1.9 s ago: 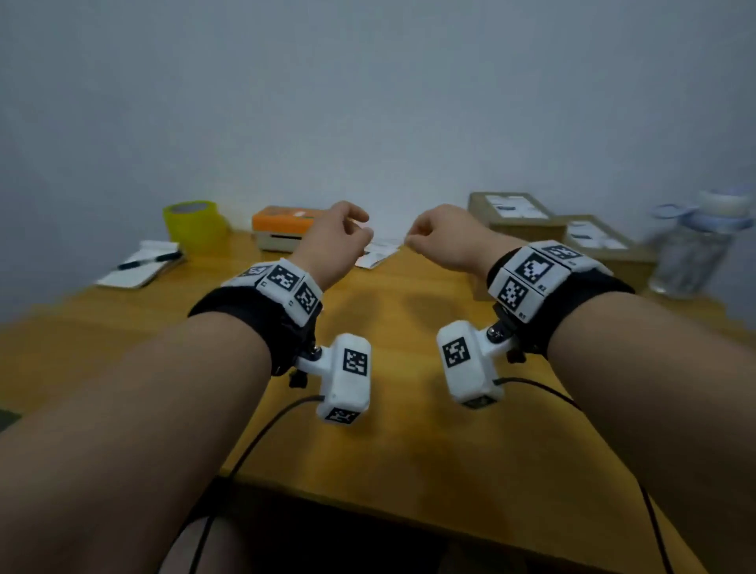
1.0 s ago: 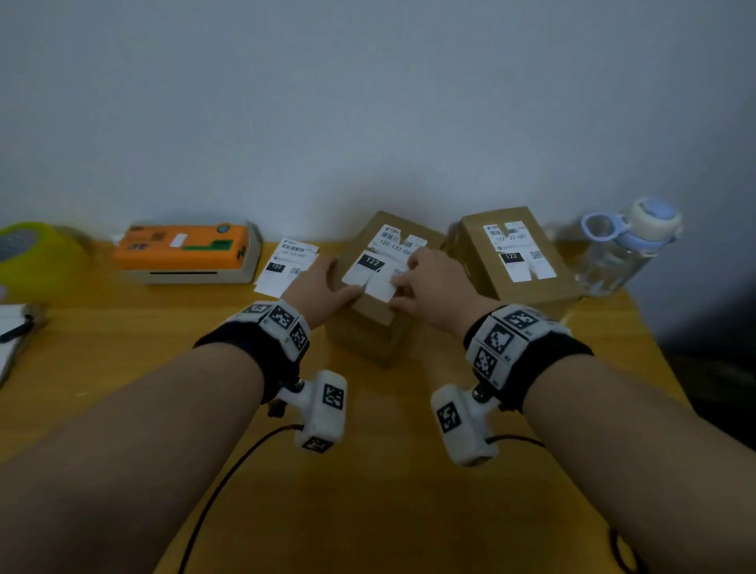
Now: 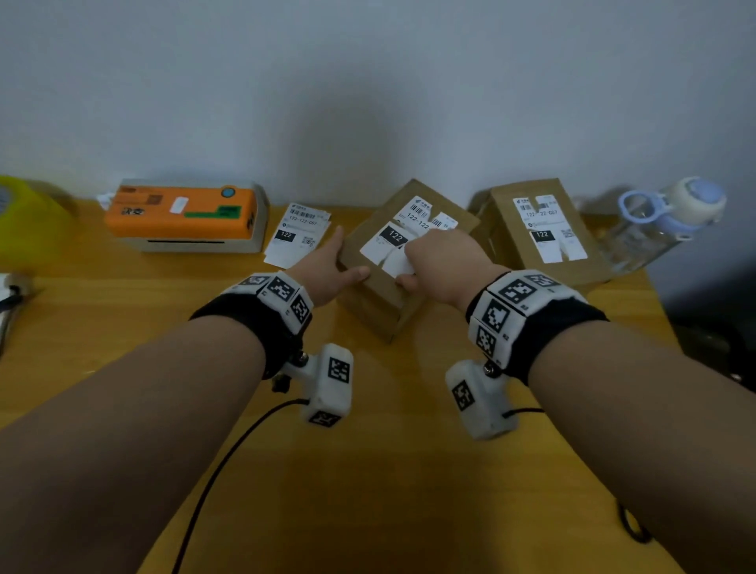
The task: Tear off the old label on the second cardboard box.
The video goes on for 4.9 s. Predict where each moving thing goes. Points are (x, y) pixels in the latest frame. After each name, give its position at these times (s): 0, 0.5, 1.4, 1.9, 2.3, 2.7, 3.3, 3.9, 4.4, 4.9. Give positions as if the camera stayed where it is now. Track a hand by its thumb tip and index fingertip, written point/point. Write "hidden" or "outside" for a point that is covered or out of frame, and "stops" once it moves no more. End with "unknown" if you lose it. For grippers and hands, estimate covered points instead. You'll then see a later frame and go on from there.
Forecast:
left hand: (371, 269)/(338, 224) (369, 269)/(343, 223) (372, 270)/(353, 222) (382, 288)/(352, 225) stops
right hand: (397, 272)/(420, 265) (400, 273)/(419, 268) (394, 274)/(401, 272) (403, 283)/(398, 280) (405, 280)/(408, 288) (410, 266)/(416, 273) (394, 276)/(398, 277) (400, 276)/(396, 271) (412, 270)/(405, 276) (394, 266)/(402, 262)

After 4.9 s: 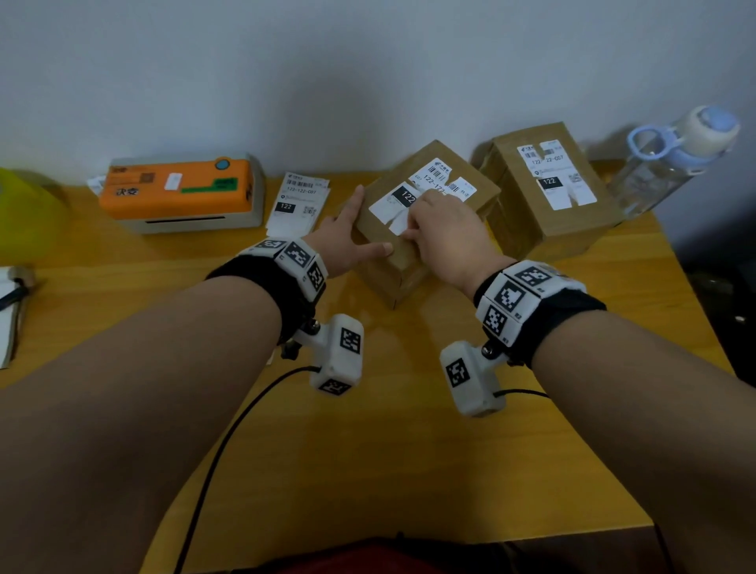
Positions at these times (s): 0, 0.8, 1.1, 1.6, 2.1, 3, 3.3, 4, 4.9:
torn white label scrap: hidden hidden hidden hidden hidden (566, 118) (407, 173) (257, 341) hidden
left hand: (391, 245)/(355, 186) (391, 246)/(355, 185) (390, 246)/(359, 184) (417, 244)/(367, 180) (417, 244)/(365, 179) (418, 244)/(366, 179) (351, 163)/(358, 190) (260, 332)/(256, 338) (379, 257)/(330, 206)
right hand: (402, 222)/(410, 219) (417, 198)/(423, 203) (427, 187)/(436, 194) (443, 180)/(447, 188) (478, 172)/(481, 181) (563, 145)/(556, 157) (423, 188)/(426, 194) (300, 328)/(293, 307) (420, 236)/(441, 199)

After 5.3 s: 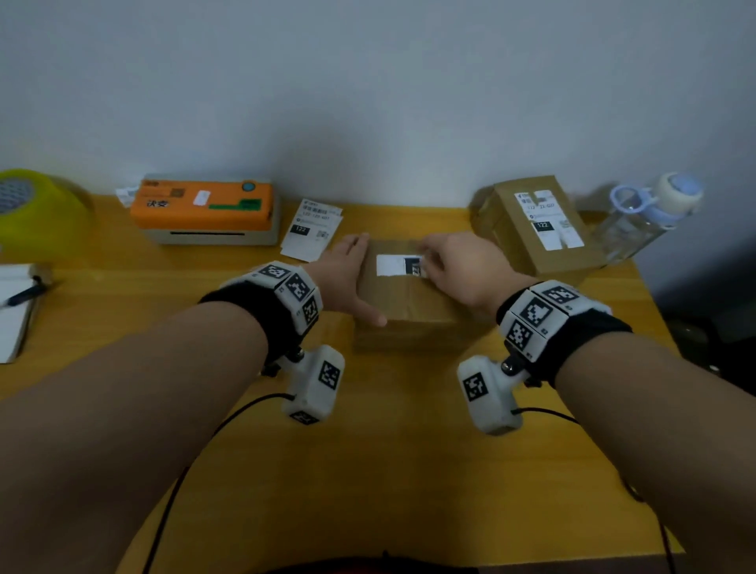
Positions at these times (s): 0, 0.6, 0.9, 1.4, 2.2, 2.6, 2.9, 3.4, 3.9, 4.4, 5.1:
brown cardboard box: (419, 293) (408, 303) (406, 305) (403, 305) (407, 308) (410, 309) (418, 308) (422, 308) (424, 306) (426, 296) (427, 286)
old shipping label: (404, 265) (385, 276) (388, 275) (391, 279) (392, 280) (401, 282) (433, 293) (454, 290) (460, 280) (451, 252) (451, 252)
torn label strip with black patch: hidden hidden hidden hidden hidden hidden hidden hidden hidden (499, 255) (507, 273)
left hand: (387, 321)/(363, 230) (378, 280)/(372, 245) (376, 280)/(370, 240) (377, 281)/(371, 238) (380, 295)/(369, 239) (380, 294)/(370, 237) (380, 293)/(371, 238) (383, 293)/(371, 239) (385, 294)/(369, 238) (388, 290)/(365, 244) (397, 277)/(362, 239)
right hand: (422, 255)/(422, 253) (386, 265)/(367, 226) (386, 267)/(372, 216) (380, 264)/(379, 261) (385, 269)/(379, 264) (393, 272)/(393, 271) (408, 274)/(405, 274) (451, 270)/(448, 270) (481, 242)/(476, 242) (515, 227)/(508, 233) (518, 238)/(517, 239)

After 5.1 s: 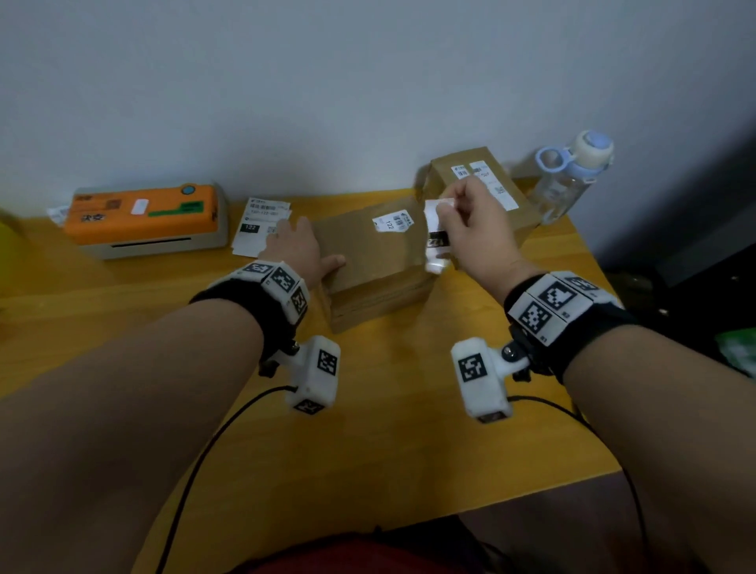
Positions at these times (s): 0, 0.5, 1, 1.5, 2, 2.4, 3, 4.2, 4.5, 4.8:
brown cardboard box: (376, 263) (381, 252) (381, 252) (381, 252) (375, 258) (365, 269) stops
old shipping label: (393, 221) (393, 221) (393, 221) (393, 221) (393, 220) (377, 232) (375, 233) (373, 238) (373, 241) (375, 246)
torn label strip with black patch: (437, 234) (260, 291) (223, 346) (222, 353) stops
left hand: (343, 256)/(306, 225) (265, 298)/(262, 297) (228, 342)/(207, 358) (229, 298)/(221, 289) (336, 235)/(319, 212) (353, 257)/(324, 220) stops
right hand: (443, 201)/(441, 202) (271, 278)/(268, 269) (261, 321)/(260, 286) (265, 257)/(250, 244) (416, 225)/(430, 206) (396, 234)/(390, 217) (393, 231)/(388, 219) (385, 226)/(389, 232) (391, 237)/(389, 245) (391, 245)/(391, 251)

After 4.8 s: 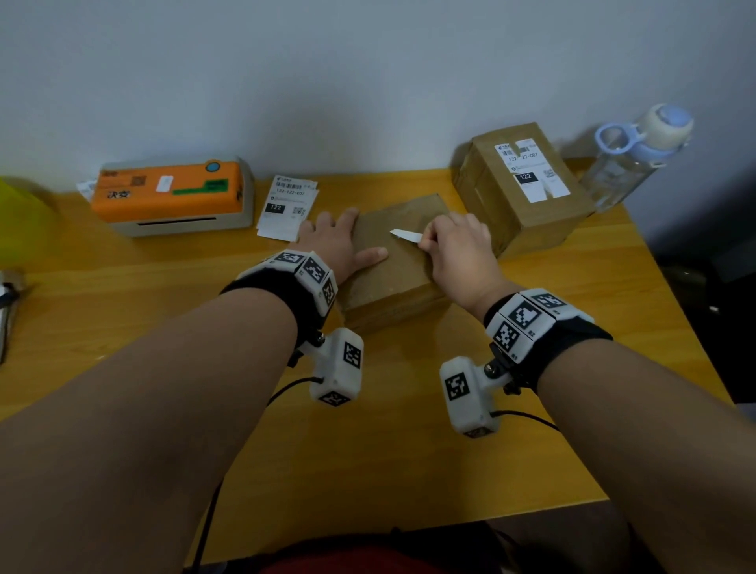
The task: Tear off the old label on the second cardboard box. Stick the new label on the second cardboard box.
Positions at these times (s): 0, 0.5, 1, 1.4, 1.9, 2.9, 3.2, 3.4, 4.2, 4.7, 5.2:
old shipping label: (408, 236) (436, 257) (304, 266) (255, 332) (254, 339) (248, 346) (248, 346) (248, 346) hidden hidden hidden
new shipping label: (287, 207) (287, 207) (287, 207) (287, 207) (287, 207) (297, 199) (291, 188) (272, 184) (403, 170) (329, 172) (302, 167)
new shipping label: hidden hidden hidden hidden hidden (299, 199) (291, 188) (272, 183) (409, 197) (332, 204) (239, 187)
left hand: (386, 249)/(354, 207) (384, 244)/(351, 200) (304, 270)/(301, 268) (248, 325)/(240, 342) (255, 315)/(238, 323) (287, 213)/(281, 225) (283, 210)/(267, 211) (261, 185)/(254, 190) (366, 213)/(337, 201) (306, 217)/(314, 216) (218, 200)/(228, 215)
right hand: (426, 235)/(425, 241) (457, 250)/(456, 257) (308, 267)/(304, 257) (306, 259)/(291, 253) (310, 220)/(297, 216) (352, 172)/(342, 170) (351, 169)/(341, 166) (348, 169)/(341, 166) (408, 183)/(405, 193) (335, 196)/(332, 186) (303, 140)/(301, 137)

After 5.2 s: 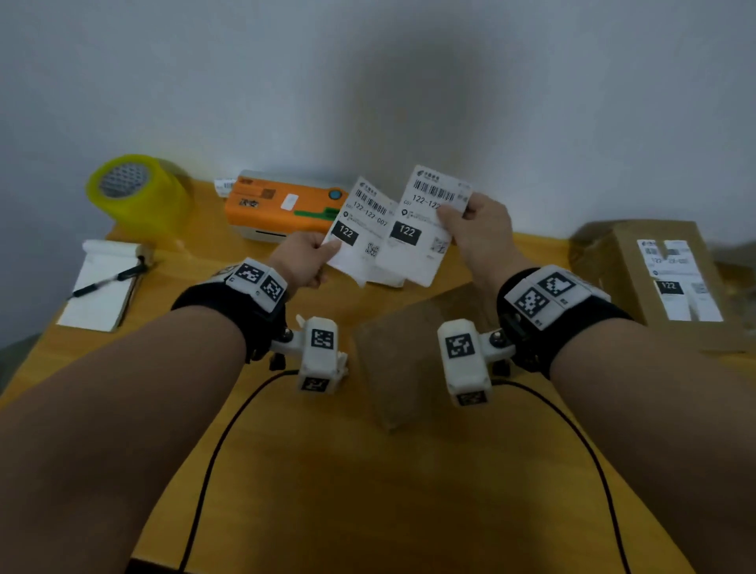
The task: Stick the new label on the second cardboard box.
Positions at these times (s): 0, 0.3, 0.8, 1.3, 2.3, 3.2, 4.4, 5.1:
new shipping label: (425, 225) (420, 231) (418, 249) (490, 296) (448, 280) (459, 319) (482, 348) (492, 350)
new shipping label: (360, 231) (370, 251) (382, 277) stops
left hand: (338, 239)/(342, 254) (353, 255)/(350, 271) (383, 206)/(381, 219) (408, 252)/(417, 264) (365, 281)/(374, 295) (420, 261)/(418, 262) (433, 281)/(443, 297) (443, 284)/(442, 306)
right hand: (439, 205)/(437, 200) (431, 203)/(424, 208) (415, 218)/(407, 222) (484, 253)/(476, 258) (473, 286)/(468, 270) (463, 268)/(465, 264) (447, 276)/(439, 298) (445, 276)/(443, 303)

